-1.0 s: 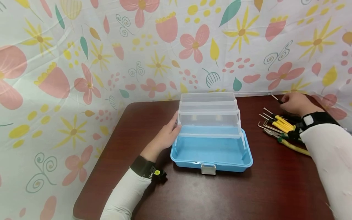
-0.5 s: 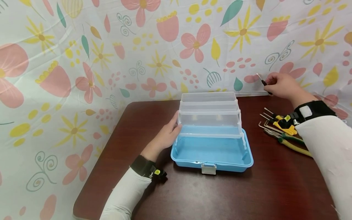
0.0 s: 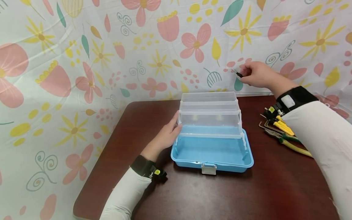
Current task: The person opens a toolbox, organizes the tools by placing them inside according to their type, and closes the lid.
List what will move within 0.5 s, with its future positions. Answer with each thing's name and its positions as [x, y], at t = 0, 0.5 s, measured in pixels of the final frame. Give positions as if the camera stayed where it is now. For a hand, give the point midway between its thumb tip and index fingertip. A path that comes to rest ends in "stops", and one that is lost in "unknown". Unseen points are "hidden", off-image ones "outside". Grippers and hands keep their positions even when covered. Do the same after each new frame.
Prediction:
small black screwdriver: [239, 75] [219, 76]
right hand: [247, 77] [228, 77]

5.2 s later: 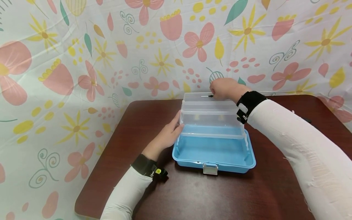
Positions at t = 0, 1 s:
right hand: [222, 95] [230, 100]

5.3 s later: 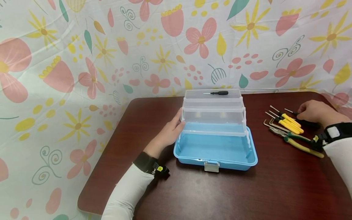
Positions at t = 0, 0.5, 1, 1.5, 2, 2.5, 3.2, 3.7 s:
small black screwdriver: [296, 113] [298, 111] [298, 109] [289, 98] [279, 89] [266, 83] [242, 79] [229, 83]

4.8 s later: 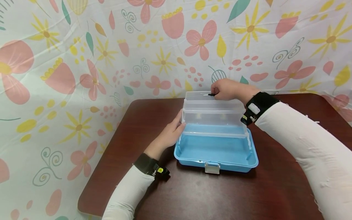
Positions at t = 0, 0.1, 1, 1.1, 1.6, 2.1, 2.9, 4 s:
right hand: [221, 96] [220, 96] [226, 96] [226, 96] [226, 96] [227, 96] [226, 97] [227, 100]

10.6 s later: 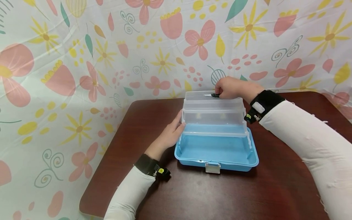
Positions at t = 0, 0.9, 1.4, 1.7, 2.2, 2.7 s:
right hand: [225, 95] [227, 96] [227, 96] [226, 96] [224, 97] [253, 95]

